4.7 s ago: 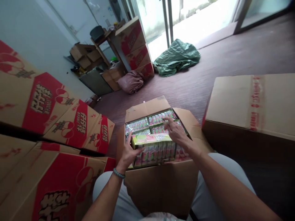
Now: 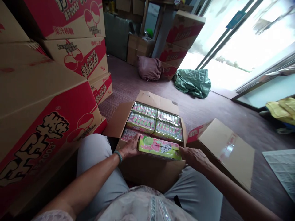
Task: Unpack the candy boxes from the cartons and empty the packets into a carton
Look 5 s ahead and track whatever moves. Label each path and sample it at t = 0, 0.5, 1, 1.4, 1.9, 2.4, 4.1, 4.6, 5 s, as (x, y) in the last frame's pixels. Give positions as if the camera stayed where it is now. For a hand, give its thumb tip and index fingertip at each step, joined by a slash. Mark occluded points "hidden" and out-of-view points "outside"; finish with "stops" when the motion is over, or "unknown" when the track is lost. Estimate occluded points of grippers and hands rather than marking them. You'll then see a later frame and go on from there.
green candy box: (159, 149) (161, 145) (221, 173) hidden hidden hidden hidden hidden hidden
green candy box: (168, 131) (168, 131) (168, 131) (169, 131) (166, 135) (168, 146) (163, 147) (197, 142) (207, 159)
left hand: (143, 152)/(143, 138) (147, 151)/(146, 131) (146, 143)/(145, 136) (145, 142)/(143, 136) (147, 142)/(145, 137) (164, 142)/(157, 136) (150, 154)/(145, 138) (149, 127)/(143, 115) (145, 124)/(139, 115)
right hand: (184, 153)/(180, 154) (168, 156)/(168, 143) (225, 175)/(227, 181) (182, 127)/(182, 130) (164, 130)/(167, 127) (172, 140)/(170, 142) (178, 150)/(177, 141) (204, 149)/(205, 141) unknown

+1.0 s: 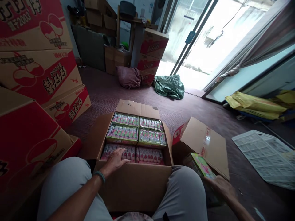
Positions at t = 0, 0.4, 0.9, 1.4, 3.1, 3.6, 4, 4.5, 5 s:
green candy box: (152, 138) (153, 137) (151, 142) (153, 155) (144, 160) (176, 147) (186, 163) stops
green candy box: (123, 134) (123, 134) (123, 134) (123, 134) (123, 134) (125, 134) (125, 135) (122, 138) (128, 148)
left hand: (127, 159)/(127, 150) (127, 157)/(126, 150) (129, 156)/(128, 151) (147, 152)/(141, 146) (132, 172)/(126, 153) (129, 139)/(122, 127) (127, 135)/(120, 127) (124, 143)/(118, 132) (112, 149)/(115, 137)
right hand: (206, 173)/(209, 178) (163, 132)/(163, 134) (148, 138)/(150, 133) (155, 148)/(154, 150) (160, 160)/(158, 149) (183, 152)/(184, 143) unknown

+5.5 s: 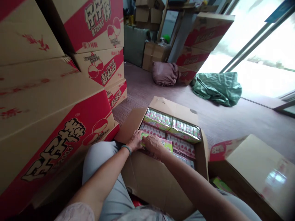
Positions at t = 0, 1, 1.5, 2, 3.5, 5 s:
green candy box: (157, 144) (158, 145) (210, 155) hidden (234, 192) (234, 192)
green candy box: (158, 119) (158, 119) (158, 119) (159, 118) (155, 136) (169, 142)
left hand: (144, 147)/(144, 133) (147, 147)/(153, 138) (156, 140)/(155, 127) (165, 117)/(160, 111) (145, 143)/(153, 129) (156, 146)/(156, 135)
right hand: (145, 141)/(145, 141) (174, 155)/(174, 143) (211, 161)/(216, 157) unknown

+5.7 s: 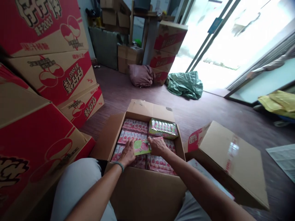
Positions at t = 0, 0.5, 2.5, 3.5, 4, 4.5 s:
green candy box: (142, 148) (206, 160) (203, 167) stops
green candy box: (163, 128) (163, 128) (153, 160) (154, 165) (154, 165) (165, 158)
left hand: (133, 153)/(135, 139) (142, 150)/(135, 137) (144, 172)/(134, 146) (136, 177)/(132, 158) (138, 176)/(133, 157) (142, 171)/(138, 152)
right hand: (149, 151)/(149, 142) (205, 171)/(209, 163) unknown

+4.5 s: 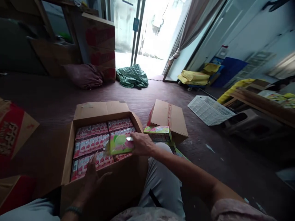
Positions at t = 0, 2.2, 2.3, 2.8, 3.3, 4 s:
pink candy box: (91, 145) (96, 143) (97, 143) (101, 132) (105, 131) (125, 147)
small utility knife: (130, 139) hidden (138, 124) (135, 125) (133, 122) hidden
left hand: (107, 169)/(98, 154) (87, 142)/(78, 151) (88, 142)/(79, 151) (103, 129)/(96, 128) (100, 127)/(89, 119) (114, 160)/(106, 143)

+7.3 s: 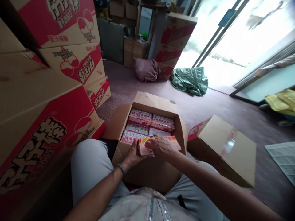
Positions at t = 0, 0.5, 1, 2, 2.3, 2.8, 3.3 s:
pink candy box: (159, 145) (157, 145) (159, 144) (233, 196) stops
pink candy box: (130, 138) (130, 138) (130, 138) (133, 141) (134, 141) (149, 131) (154, 148)
small utility knife: hidden hidden hidden (181, 139) (181, 140) (190, 139) hidden

